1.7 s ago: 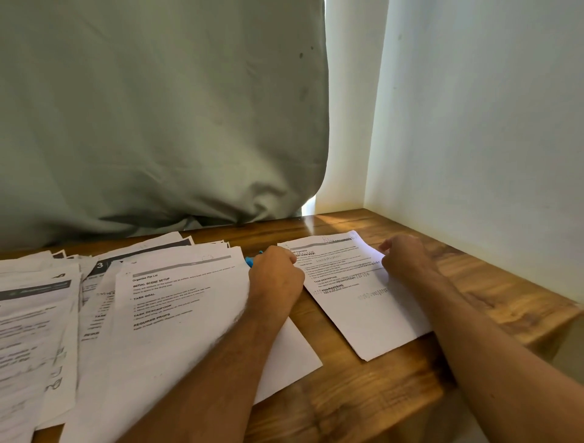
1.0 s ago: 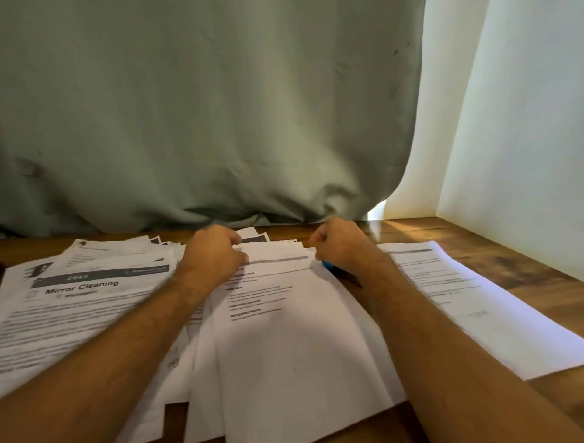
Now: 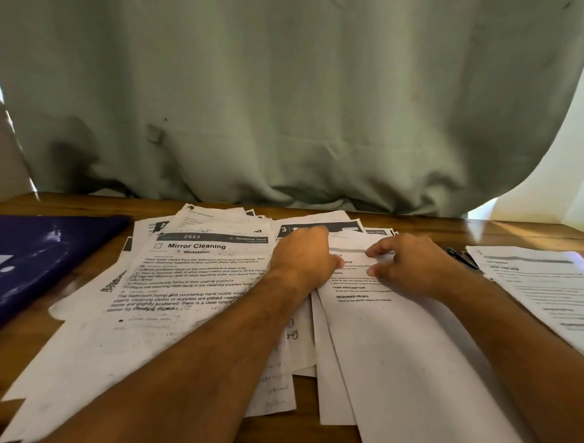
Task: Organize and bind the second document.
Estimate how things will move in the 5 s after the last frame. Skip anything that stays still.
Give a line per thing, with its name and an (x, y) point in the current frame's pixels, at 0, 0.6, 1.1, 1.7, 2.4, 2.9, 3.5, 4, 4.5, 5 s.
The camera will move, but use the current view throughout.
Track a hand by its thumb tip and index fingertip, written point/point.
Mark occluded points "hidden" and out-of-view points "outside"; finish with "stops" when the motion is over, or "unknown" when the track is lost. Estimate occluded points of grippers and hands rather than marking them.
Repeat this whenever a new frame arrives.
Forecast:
printed sheet with QR code: (214, 217) (214, 217) (214, 217) (221, 218) (220, 207) (207, 161) (255, 44) (380, 188) (391, 301) (383, 323)
left hand: (344, 257)/(325, 229) (340, 234)/(330, 239) (262, 204)/(274, 202) (225, 233)/(198, 211) (225, 232)/(182, 199) (216, 207)/(142, 164) (189, 32)/(150, 7) (319, 179)/(317, 167) (325, 228)/(333, 255) (304, 238)/(317, 258)
right hand: (367, 271)/(365, 251) (363, 270)/(352, 234) (299, 252)/(286, 237) (238, 213)/(239, 205) (243, 179)/(245, 180) (238, 108)/(233, 106) outside (386, 50)/(369, 52) (401, 233)/(396, 234) (378, 255)/(377, 253)

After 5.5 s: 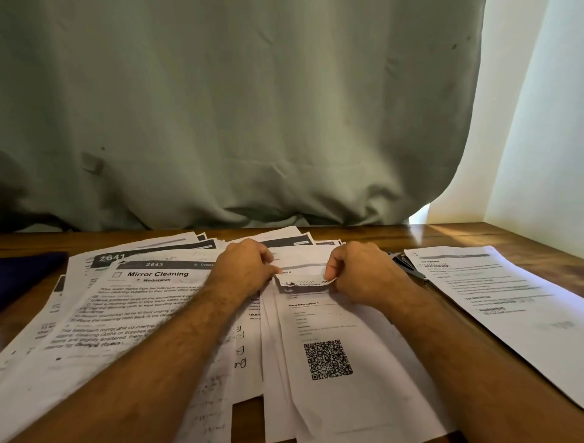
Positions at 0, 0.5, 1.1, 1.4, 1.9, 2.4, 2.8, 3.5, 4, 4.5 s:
printed sheet with QR code: (347, 343) (342, 345) (340, 334) (340, 335) (338, 335) (342, 334) (336, 330) (335, 330) (331, 323) (323, 311)
table cleaning instruction sheet: hidden hidden hidden hidden (305, 248) (301, 238) (294, 229) (298, 230) (298, 198) (286, 133)
instruction sheet with thin gray header: (306, 267) (313, 254) (300, 246) hidden hidden hidden (290, 255) hidden hidden hidden
left hand: (281, 267)/(271, 257) (274, 253)/(267, 251) (280, 248)/(282, 245) (284, 240)/(296, 249) (282, 244)/(274, 238) (257, 228)/(256, 225) (268, 233)/(262, 224) (270, 229)/(272, 229) (247, 132)/(254, 136) (231, 4)/(238, 17)
right hand: (334, 287)/(330, 283) (335, 292)/(329, 287) (320, 257)/(308, 258) (315, 264)/(303, 265) (315, 269)/(302, 271) (324, 260)/(309, 263) (303, 258)/(293, 255) (296, 253)/(289, 249) (311, 250)/(302, 245) (315, 227)/(306, 226)

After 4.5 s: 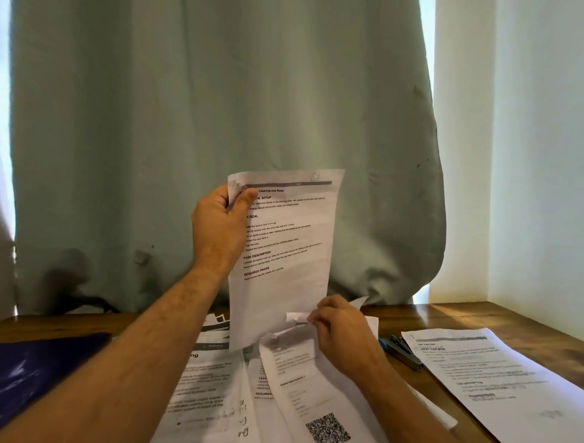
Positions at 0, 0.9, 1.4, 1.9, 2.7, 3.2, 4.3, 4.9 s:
printed sheet with QR code: (319, 393) (279, 226) (291, 339) (278, 407) (273, 410) (273, 410) (264, 433) outside
table cleaning instruction sheet: (283, 251) (231, 233) (227, 368) (211, 414) (210, 432) (211, 432) hidden hidden
Mirror Cleaning sheet: (201, 402) (201, 402) (201, 402) (201, 402) (201, 402) (201, 402) (201, 402) (114, 438)
left hand: (250, 183)/(254, 190) (204, 106)/(227, 122) (221, 263)/(239, 273) (228, 313)/(241, 327) (225, 319)/(239, 323) (222, 316)/(237, 321) (188, 354)/(184, 324) (177, 364)/(163, 336)
right hand: (312, 314)/(305, 313) (287, 128)/(284, 120) (260, 246)/(261, 248) (259, 316)/(262, 319) (260, 309)/(265, 308) (258, 311)/(265, 293) (236, 348)/(237, 341) (198, 358)/(197, 353)

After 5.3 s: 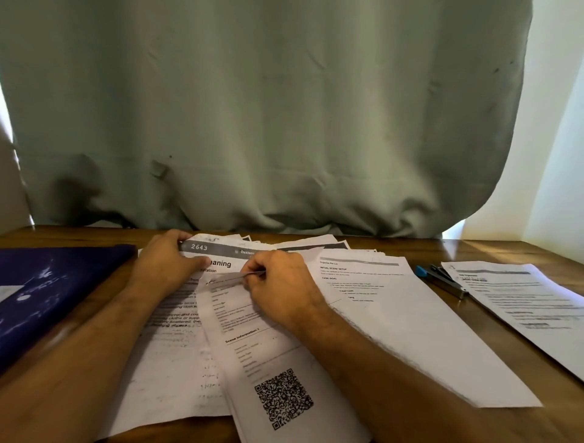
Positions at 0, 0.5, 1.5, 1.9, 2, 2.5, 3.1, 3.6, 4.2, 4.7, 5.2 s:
printed sheet with QR code: (287, 356) (288, 353) (300, 340) (299, 339) (299, 338) (329, 302) (389, 331) (376, 340) (379, 338) (380, 325) (382, 319)
instruction sheet with thin gray header: (401, 320) (401, 320) (401, 320) (401, 320) (401, 320) (401, 320) (401, 320) (355, 261) (360, 254) (369, 233) (384, 222)
Mirror Cleaning sheet: (178, 329) (183, 321) (187, 323) (188, 323) (189, 324) (219, 317) stops
left hand: (210, 260)/(191, 240) (205, 230)/(192, 245) (199, 229)/(195, 235) (201, 231)/(198, 237) (203, 237)/(200, 234) (257, 279)/(263, 270) (279, 268)/(271, 270) (322, 254)/(310, 237) (319, 240)/(321, 240) (298, 224)/(300, 225) (302, 213)/(312, 213)
right hand: (243, 277)/(237, 274) (245, 271)/(240, 268) (281, 267)/(272, 262) (277, 261)/(270, 257) (275, 255)/(270, 250) (324, 209)/(315, 202) (377, 264)/(370, 268) (365, 287)/(359, 283) (358, 267)/(354, 271) (375, 250)/(365, 246) (376, 252)/(363, 249)

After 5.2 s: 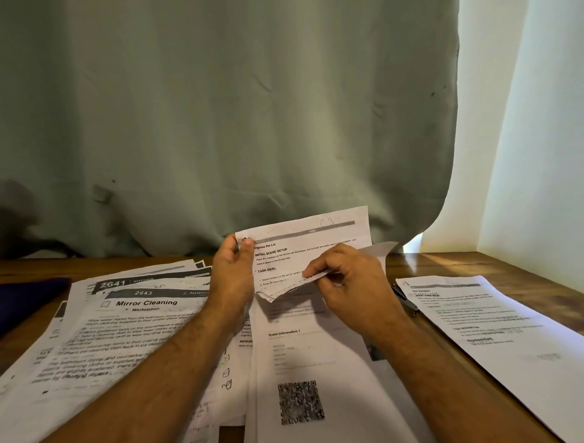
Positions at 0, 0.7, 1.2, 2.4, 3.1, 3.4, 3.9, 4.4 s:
printed sheet with QR code: (324, 347) (334, 340) (333, 340) (331, 335) (323, 316) (322, 323) (321, 327) (325, 335)
instruction sheet with thin gray header: (297, 251) (304, 249) (297, 245) (297, 243) (250, 234) hidden hidden hidden
left hand: (247, 236)/(258, 236) (277, 261)/(275, 246) (253, 240)/(266, 241) (245, 237)/(264, 236) (274, 237)/(280, 235) (276, 246)/(282, 241) (276, 247)/(282, 244) (281, 253)/(287, 255)
right hand: (318, 275)/(304, 273) (322, 266)/(313, 265) (326, 263)/(314, 259) (325, 263)/(315, 259) (297, 221)/(295, 207) (295, 233)/(296, 216) (296, 238)/(298, 223) (302, 245)/(301, 245)

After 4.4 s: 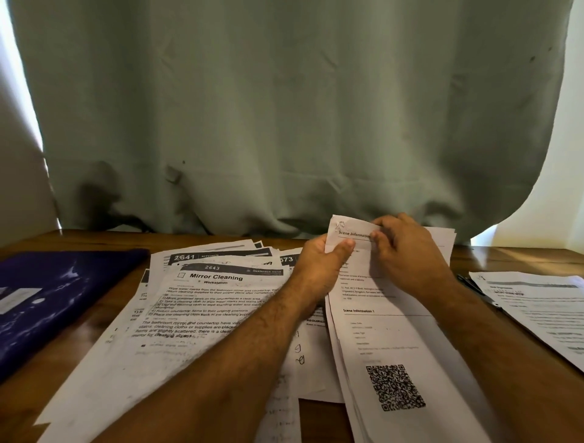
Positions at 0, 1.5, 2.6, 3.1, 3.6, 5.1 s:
printed sheet with QR code: (394, 324) (301, 323) (267, 358) (266, 360) (266, 358) (331, 163)
blinkit sheet with handwriting: hidden hidden (218, 269) (232, 264) (232, 252) outside
left hand: (349, 236)/(354, 239) (231, 283)/(217, 253) (198, 246)/(198, 255) (203, 264)/(189, 250) (197, 234)/(191, 233) outside
right hand: (370, 230)/(368, 229) (296, 230)/(293, 235) (231, 284)/(230, 275) (232, 287)/(229, 275) (229, 272)/(231, 261) outside

